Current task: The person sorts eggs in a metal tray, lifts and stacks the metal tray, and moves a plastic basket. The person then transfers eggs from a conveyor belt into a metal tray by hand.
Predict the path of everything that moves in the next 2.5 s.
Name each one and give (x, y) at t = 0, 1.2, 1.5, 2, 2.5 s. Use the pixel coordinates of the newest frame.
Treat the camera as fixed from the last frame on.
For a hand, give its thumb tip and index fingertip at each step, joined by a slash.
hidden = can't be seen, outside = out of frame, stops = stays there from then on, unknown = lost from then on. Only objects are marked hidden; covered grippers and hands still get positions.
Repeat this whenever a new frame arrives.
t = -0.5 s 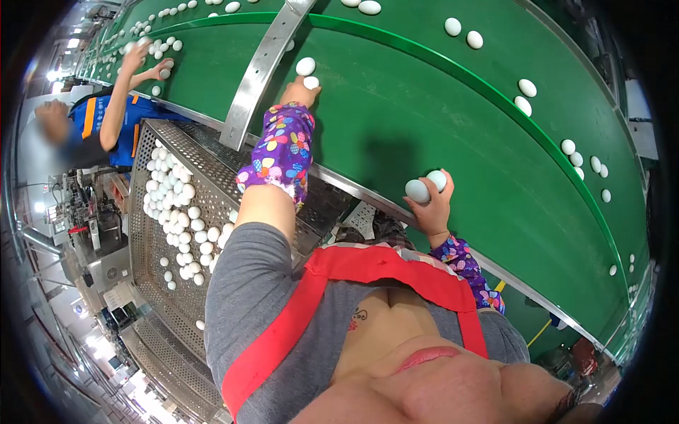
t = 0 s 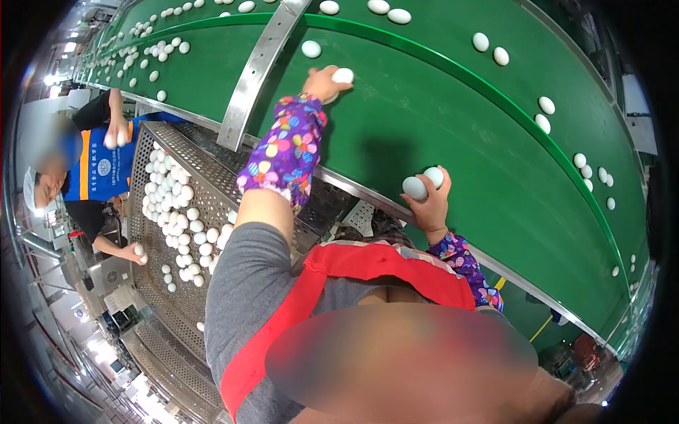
pair of pale blue eggs: (423, 183) (206, 207) (210, 218) (218, 219) hidden
pair of white eggs: (337, 84) (208, 296) (204, 288) (213, 282) (197, 289)
left hand: (349, 88)/(339, 72) (226, 285)/(218, 285) (222, 275)/(216, 274) (227, 281)/(219, 278) (222, 222)/(211, 210)
right hand: (405, 195)/(419, 178) (211, 223)/(206, 207) (215, 229)/(210, 217) (230, 248)/(223, 239) (292, 183)/(286, 176)

